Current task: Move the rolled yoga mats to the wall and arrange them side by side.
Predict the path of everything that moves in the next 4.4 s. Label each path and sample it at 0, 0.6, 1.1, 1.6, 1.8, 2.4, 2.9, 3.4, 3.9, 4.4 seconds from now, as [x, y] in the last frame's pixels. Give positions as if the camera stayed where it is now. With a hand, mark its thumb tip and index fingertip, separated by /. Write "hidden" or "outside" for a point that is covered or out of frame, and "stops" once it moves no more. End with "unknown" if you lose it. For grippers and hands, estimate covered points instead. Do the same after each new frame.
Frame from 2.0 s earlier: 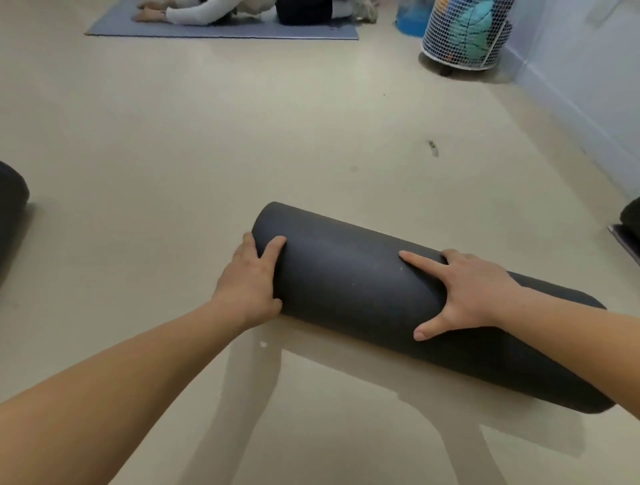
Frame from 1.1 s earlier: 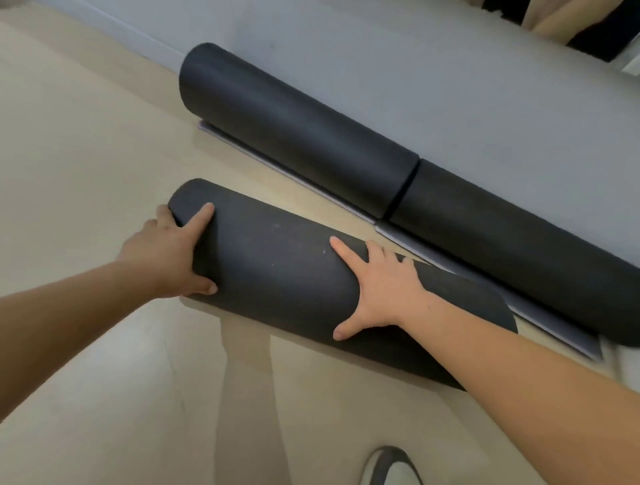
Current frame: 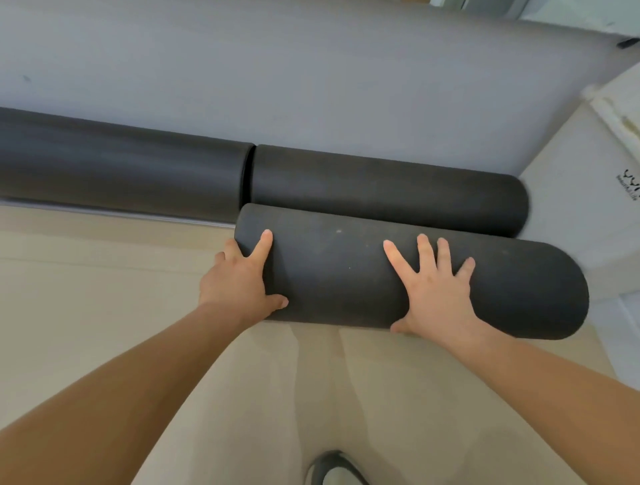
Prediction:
black rolled yoga mat: [405, 275] [379, 272] hidden hidden hidden hidden hidden hidden hidden hidden
left hand: [289, 293]/[267, 223] [158, 337]/[136, 281] outside unknown
right hand: [384, 330]/[391, 233] [221, 306]/[228, 265] outside unknown

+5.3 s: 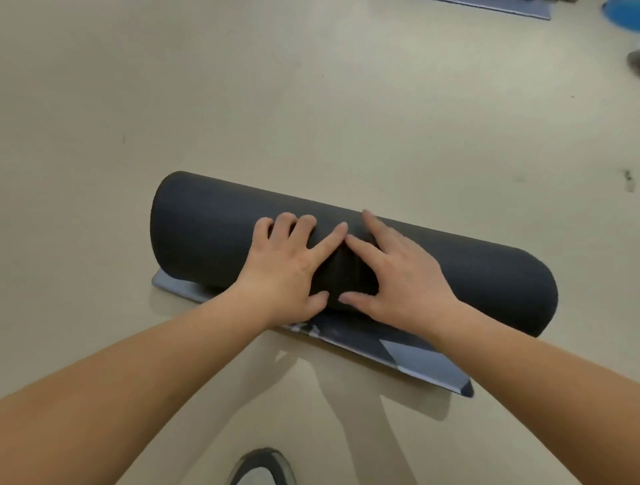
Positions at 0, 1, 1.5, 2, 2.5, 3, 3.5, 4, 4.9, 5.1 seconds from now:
black rolled yoga mat with blue lining: [350, 262] [324, 281] [304, 274] [321, 276] [322, 289] [323, 307] [405, 296] [527, 324] [532, 312] [529, 313]
left hand: [336, 292]/[341, 217] [427, 425]/[425, 368] [430, 442]/[422, 375] [401, 379]/[394, 375] [357, 325]/[337, 256] [333, 321]/[300, 324] [411, 313]/[374, 305] [484, 328]/[447, 328] [421, 226]/[394, 191] [421, 234]/[403, 216]
right hand: [336, 296]/[346, 225] [489, 335]/[546, 302] [445, 354]/[506, 330] [441, 336]/[498, 312] [397, 335]/[409, 251] [369, 369]/[355, 253] [452, 373]/[448, 255] [532, 378]/[552, 263] [408, 290]/[429, 197] [413, 302]/[432, 198]

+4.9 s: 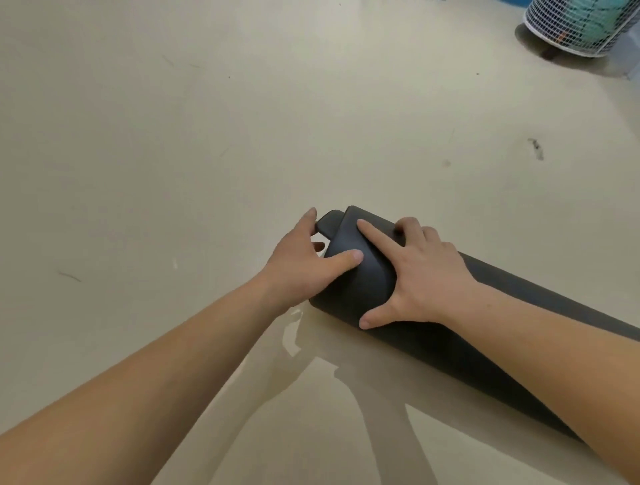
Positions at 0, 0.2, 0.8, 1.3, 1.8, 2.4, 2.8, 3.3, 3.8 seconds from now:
black rolled yoga mat with blue lining: [485, 325] [482, 326] [486, 329] [524, 341] [545, 358] outside outside outside outside
left hand: [358, 251]/[324, 211] [361, 259]/[339, 238] [358, 256]/[334, 236] [423, 316]/[399, 330] [552, 363]/[483, 365] outside outside outside outside
right hand: [357, 325]/[361, 215] [365, 336]/[365, 216] [373, 338]/[372, 216] [471, 351]/[468, 249] [596, 435]/[562, 301] outside outside outside outside

